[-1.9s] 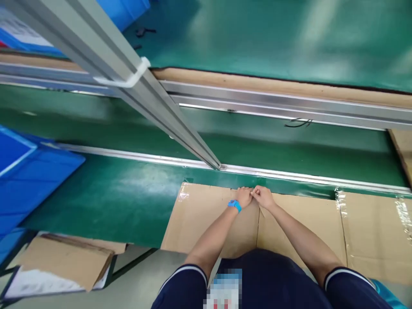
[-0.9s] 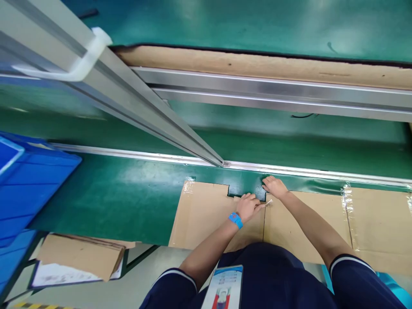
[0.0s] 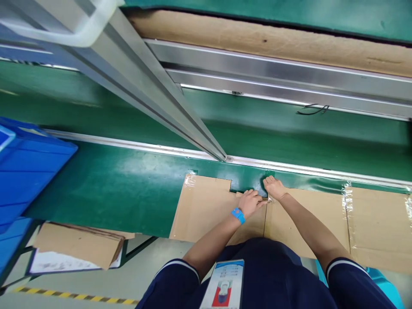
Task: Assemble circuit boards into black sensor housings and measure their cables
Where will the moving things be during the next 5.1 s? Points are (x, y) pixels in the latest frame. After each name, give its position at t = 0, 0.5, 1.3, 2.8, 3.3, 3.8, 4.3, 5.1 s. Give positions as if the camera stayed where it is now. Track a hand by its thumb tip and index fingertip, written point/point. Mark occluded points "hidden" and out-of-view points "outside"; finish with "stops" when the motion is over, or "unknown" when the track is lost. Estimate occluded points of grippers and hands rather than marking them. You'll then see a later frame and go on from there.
long brown cardboard sheet: (293, 221) (293, 221) (293, 221) (293, 221) (293, 221) (283, 216) (266, 215) (264, 212)
strip of clear tape: (265, 180) (268, 176) (270, 173) (291, 157) (278, 207) stops
left hand: (267, 203)/(261, 203) (266, 202)/(260, 203) (266, 201)/(260, 202) (267, 199)/(261, 202) (268, 196)/(261, 199) (211, 204)/(204, 195) (185, 186)/(186, 187) (189, 174)/(192, 176)
right hand: (264, 185)/(265, 184) (266, 177)/(268, 177) (270, 168)/(271, 170) (304, 166)/(302, 164) (281, 227)/(278, 220) (232, 181)/(235, 181) (211, 181)/(217, 182) (211, 183)/(218, 185)

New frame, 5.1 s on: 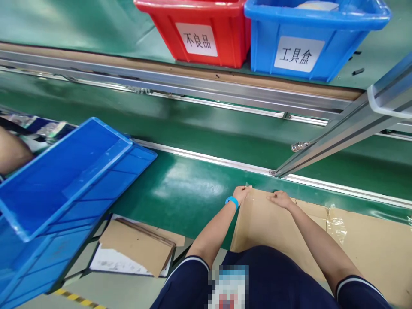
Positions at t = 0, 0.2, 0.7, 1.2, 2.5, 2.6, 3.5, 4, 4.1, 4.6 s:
long brown cardboard sheet: (319, 236) (317, 239) (320, 247) (325, 260) (307, 241) (307, 239) (304, 233) (303, 233) (304, 233) (293, 227)
left hand: (251, 188)/(251, 190) (253, 189)/(252, 192) (251, 224)/(252, 220) (250, 238)/(253, 233) (249, 224)/(254, 222) (249, 223)/(254, 219) stops
right hand: (268, 198)/(273, 201) (268, 198)/(274, 201) (275, 211)/(277, 213) (279, 220)/(281, 226) (254, 186)/(255, 182) (254, 183)/(256, 181) (252, 185)/(252, 185) (252, 186)/(254, 187) stops

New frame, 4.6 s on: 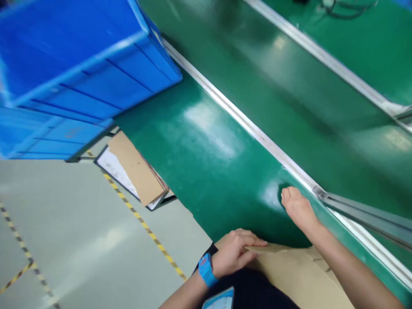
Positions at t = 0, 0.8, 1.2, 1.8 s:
long brown cardboard sheet: (306, 279) (306, 293) (308, 300) outside
left hand: (260, 255)/(270, 248) (264, 254)/(269, 247) (266, 242)/(256, 251) (271, 247)/(266, 230)
right hand: (286, 196)/(286, 199) (284, 193)/(282, 195) (313, 207)/(311, 204) (277, 263)/(278, 248)

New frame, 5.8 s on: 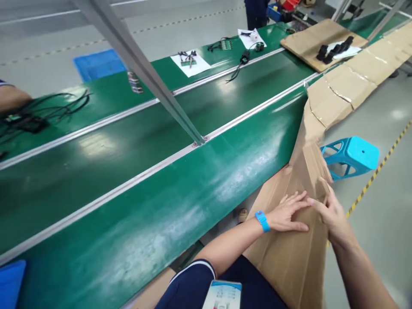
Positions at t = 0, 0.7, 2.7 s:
long brown cardboard sheet: (312, 154) (313, 170) (351, 134)
left hand: (311, 229)/(314, 199) (287, 173)/(278, 165) (333, 134)/(330, 133)

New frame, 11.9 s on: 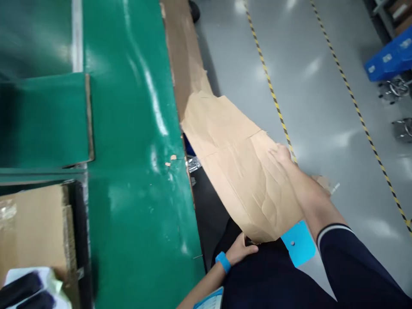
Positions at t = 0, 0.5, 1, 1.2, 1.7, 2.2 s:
long brown cardboard sheet: (225, 150) (238, 173) (252, 170) (313, 201) outside outside
left hand: (255, 242)/(257, 225) (262, 229)/(262, 220) (254, 270)/(259, 232) (364, 307)/(342, 269) unknown
right hand: (267, 150)/(273, 149) (361, 225)/(354, 222) (344, 233)/(336, 227) (352, 264)/(344, 252) (361, 305)/(341, 275) unknown

